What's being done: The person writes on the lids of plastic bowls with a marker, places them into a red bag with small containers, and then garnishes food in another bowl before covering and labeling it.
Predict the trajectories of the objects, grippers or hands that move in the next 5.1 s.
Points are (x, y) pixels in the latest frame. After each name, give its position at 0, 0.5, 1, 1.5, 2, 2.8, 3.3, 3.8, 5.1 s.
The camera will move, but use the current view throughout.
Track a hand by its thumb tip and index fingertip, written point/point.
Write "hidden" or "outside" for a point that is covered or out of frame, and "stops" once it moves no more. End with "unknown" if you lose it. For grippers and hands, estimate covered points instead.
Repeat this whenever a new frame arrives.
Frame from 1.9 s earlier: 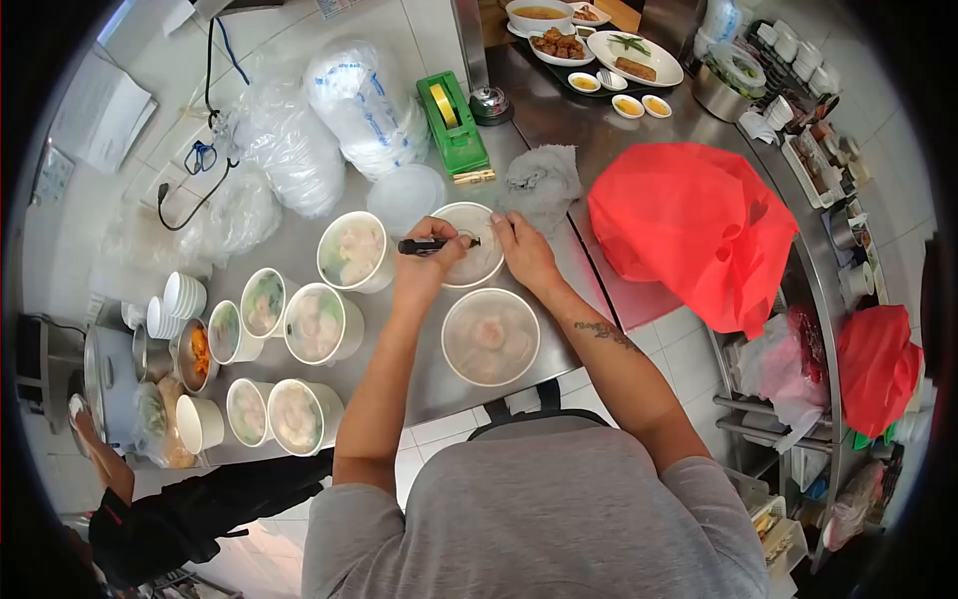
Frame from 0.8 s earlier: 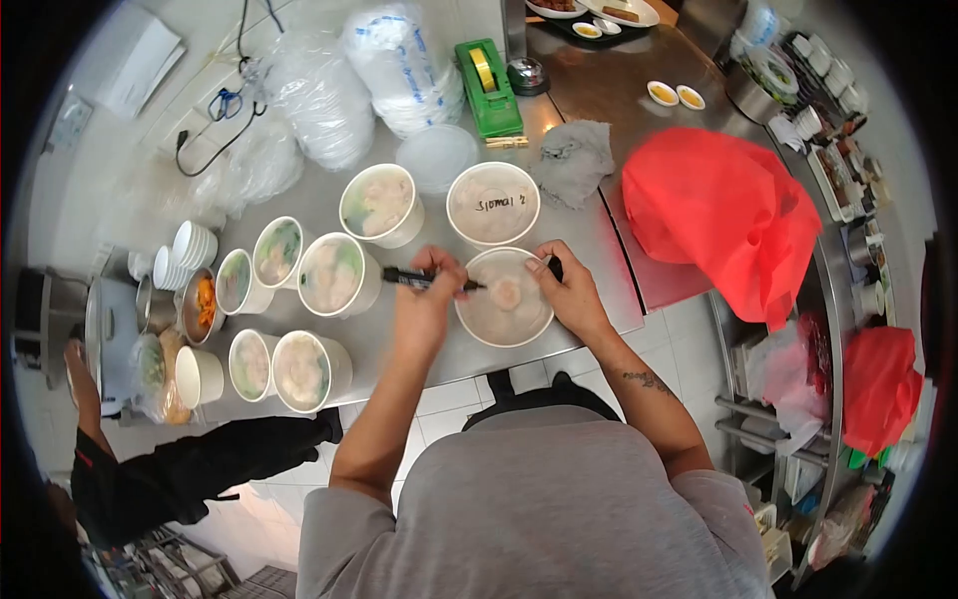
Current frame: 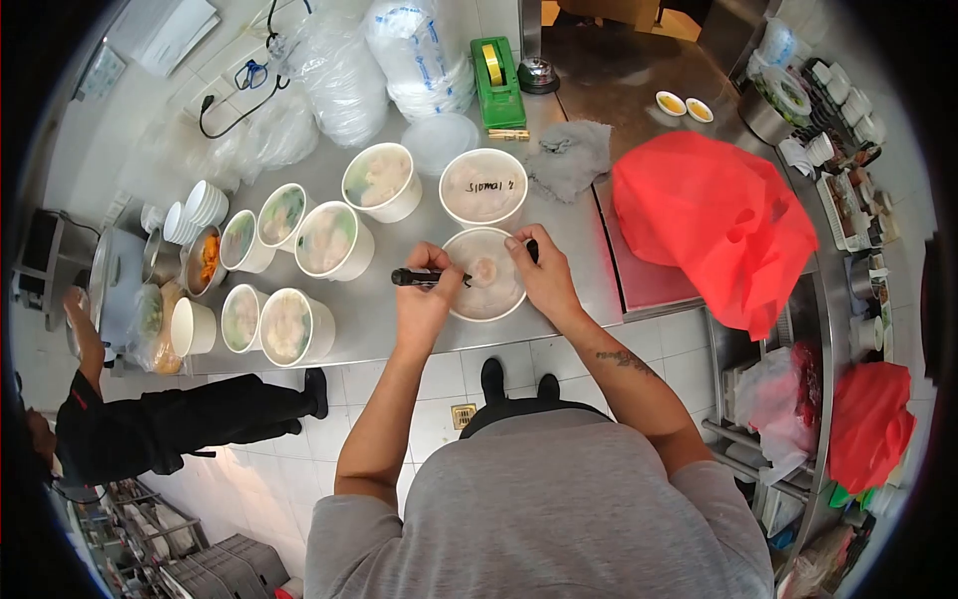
black marker: (427, 277) (432, 279) (439, 277) (448, 273) (451, 268) (457, 258) (316, 160) (321, 161) (273, 195)
black marker cap: (531, 250) (532, 250) (532, 250) (533, 250) (534, 249) (535, 246) hidden hidden (361, 190)
left hand: (458, 270)/(447, 270) (467, 270)/(455, 273) (473, 269)/(464, 269) (483, 265)/(472, 265) (489, 256)/(481, 257) (489, 250)/(479, 247) (334, 154)/(330, 155) (340, 157)/(334, 159) (293, 187)/(290, 191)
right hand: (512, 242)/(520, 242) (512, 241)/(519, 242) (513, 242)/(520, 243) (514, 241)/(520, 241) (519, 239)/(522, 241) (525, 243)/(533, 241) (396, 177)/(409, 154) (388, 156)/(389, 134) (348, 192)/(361, 173)

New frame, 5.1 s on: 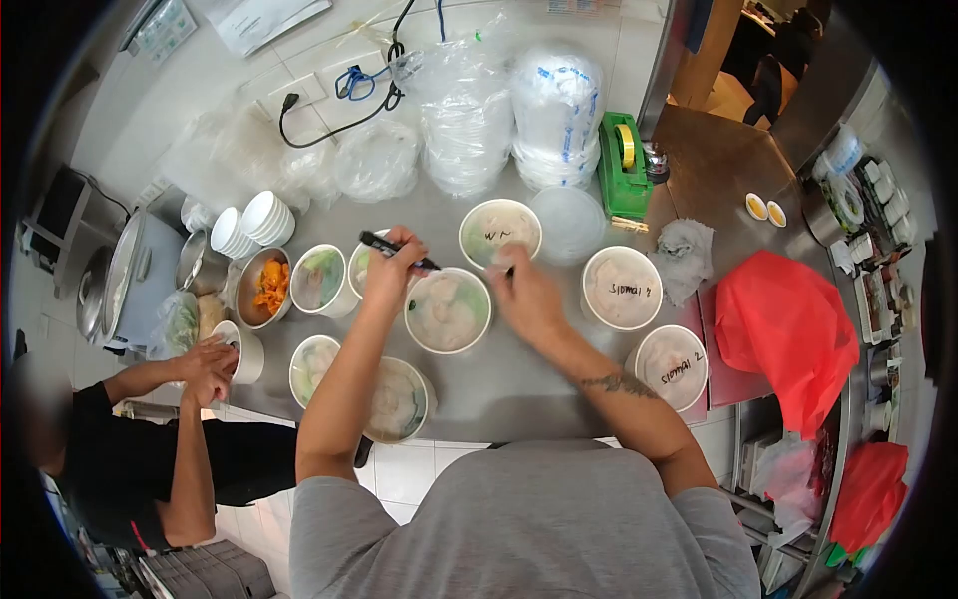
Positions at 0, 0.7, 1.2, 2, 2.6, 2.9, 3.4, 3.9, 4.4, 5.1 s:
black marker: (395, 250) (400, 311) (406, 313) (316, 391) (331, 429) (337, 430) (342, 425) (304, 412) (262, 380) (271, 377)
black marker cap: (509, 271) (493, 295) (493, 296) hidden hidden hidden hidden hidden hidden hidden
left hand: (422, 247)/(416, 249) (431, 304)/(422, 309) (438, 303)/(429, 304) (335, 375)/(332, 382) (350, 410)/(344, 415) (357, 413)/(351, 418) (364, 405)/(358, 409) (320, 392)/(316, 396) (273, 363)/(270, 368) (285, 361)/(283, 368)
right hand: (495, 272)/(508, 251) (474, 287)/(490, 292) (476, 287)/(488, 289) (450, 345)/(463, 345) (412, 392)/(427, 407) (413, 391)/(428, 404) (415, 393)/(426, 405) (419, 387)/(433, 394) (330, 388)/(336, 359) (333, 346)/(349, 345)

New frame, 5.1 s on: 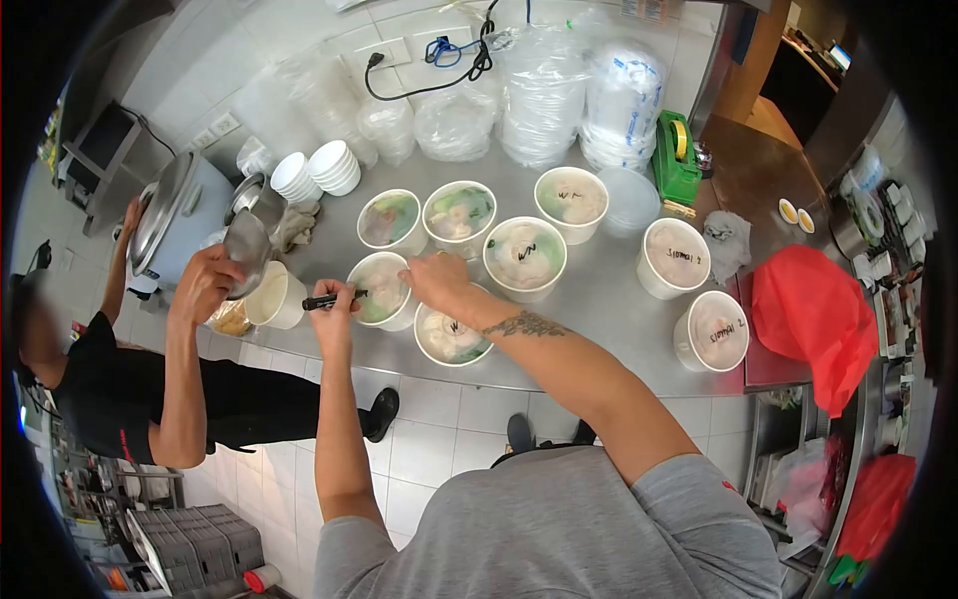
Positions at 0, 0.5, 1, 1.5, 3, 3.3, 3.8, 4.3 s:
black marker: (331, 299) (337, 299) (337, 290) (387, 217) hidden hidden (424, 202) (334, 208)
small lidded bowl of wontons and greens: (460, 213) (460, 213) (460, 213) (458, 211) hidden hidden (462, 216) (454, 174)
left hand: (351, 284)/(345, 292) (359, 282)/(353, 287) (357, 273)/(351, 275) (407, 206)/(401, 205) unknown
right hand: (402, 276)/(418, 279) (402, 277)/(418, 278) (445, 240)/(454, 236) (480, 192)/(490, 194) unknown

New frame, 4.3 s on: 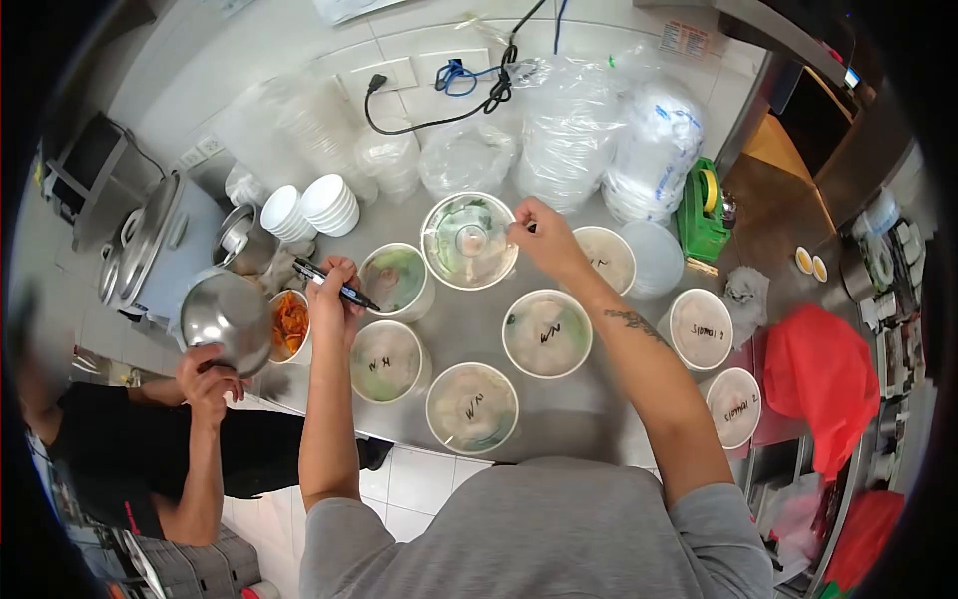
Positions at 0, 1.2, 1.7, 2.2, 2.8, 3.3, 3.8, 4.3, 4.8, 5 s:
black marker: (332, 283) (330, 256) (342, 276) (345, 275) (351, 272) (355, 258) (432, 235) (438, 233) (421, 234) (426, 233)
left hand: (348, 263)/(348, 266) (351, 244)/(348, 253) (362, 267)/(357, 270) (363, 267)/(358, 269) (372, 260)/(365, 264) (379, 243)/(372, 247) (459, 233)/(452, 234) (468, 231)/(459, 231) (447, 228)/(439, 230) (451, 230)/(443, 232)
right hand: (511, 230)/(519, 226) (433, 283)/(430, 253) (417, 291)/(417, 253) (416, 292)/(418, 255) (418, 291)/(418, 256) (471, 237)/(477, 221) (507, 238)/(515, 231) stops

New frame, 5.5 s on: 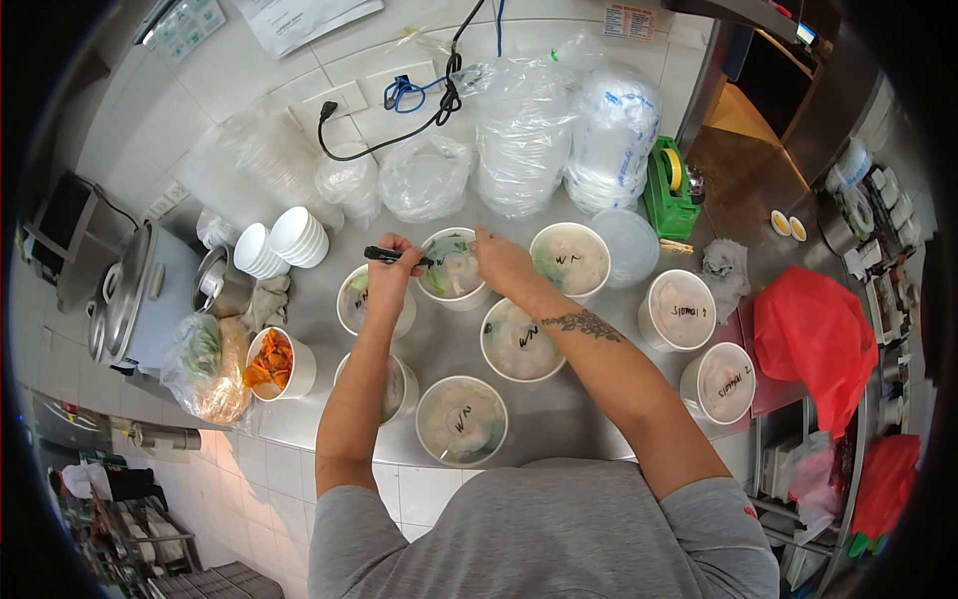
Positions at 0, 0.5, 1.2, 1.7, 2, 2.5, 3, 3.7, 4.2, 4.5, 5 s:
black marker: (394, 256) (409, 250) (411, 245) (497, 227) (521, 231) (496, 237) stops
small lidded bowl of wontons and greens: (452, 264) (454, 263) (450, 264) (450, 264) (450, 264) (450, 264) (450, 264) (450, 264) (460, 224) (841, 206) (844, 323)
red tote bag: (814, 340) (814, 340) (814, 340) (814, 340) (814, 340) (821, 341) (817, 341) (816, 337) (821, 344) (846, 334) (860, 342)
left hand: (418, 250)/(412, 253) (437, 245)/(427, 247) (435, 235)/(429, 241) (529, 220)/(526, 238) (558, 225)/(544, 249) (839, 380)/(848, 373) (802, 335)/(812, 310) (614, 248)/(610, 243) (438, 247)/(443, 257) (846, 212)/(830, 183) (844, 306)/(837, 296)
right hand: (475, 247)/(481, 238) (476, 247)/(481, 237) (475, 237)/(483, 221) (556, 220)/(527, 203) (582, 267)/(590, 238) (854, 381)/(863, 373) (877, 407)/(887, 394) (910, 354)/(906, 334) (911, 347)/(913, 330) (923, 332)/(921, 300) (920, 345)/(922, 306)

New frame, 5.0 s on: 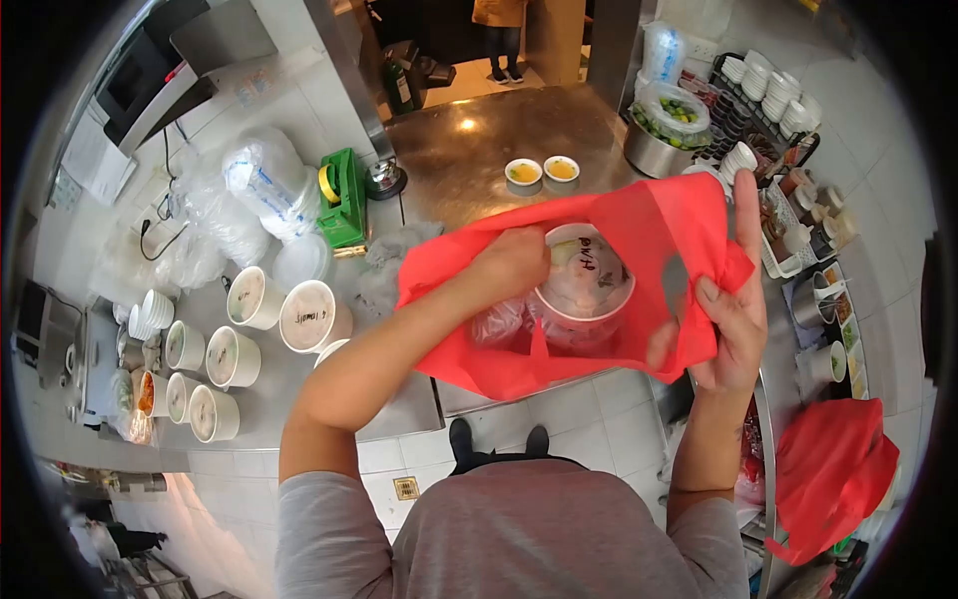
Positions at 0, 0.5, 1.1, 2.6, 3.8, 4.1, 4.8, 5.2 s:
large lidded bowl of siomai: (332, 355) (332, 355) (332, 355) (332, 355) (332, 355) (343, 376) (503, 250) (455, 229)
small lidded bowl of wontons and greens: (581, 274) hidden hidden (575, 237) hidden hidden hidden hidden
small lidded bowl of wontons and greens: (180, 344) (180, 344) (180, 336) (473, 260) (473, 260) (473, 260) hidden hidden
red tote bag: (584, 299) (520, 295) (533, 318) (546, 265) (589, 258) (597, 266) (627, 225) (598, 255)
left hand: (542, 250)/(539, 239) (192, 310)/(192, 313) (181, 349)/(177, 352) (318, 272)/(331, 262) (341, 312)/(331, 293) (319, 382)/(309, 365) (440, 227)/(468, 203) (396, 201)/(401, 175)
right hand: (699, 276)/(715, 181) (589, 239)/(612, 187) (661, 255)/(689, 213) (729, 89)/(743, 51) (754, 118)/(761, 36) (786, 156)/(770, 52) (791, 148)/(759, 36) (757, 144)/(740, 43)

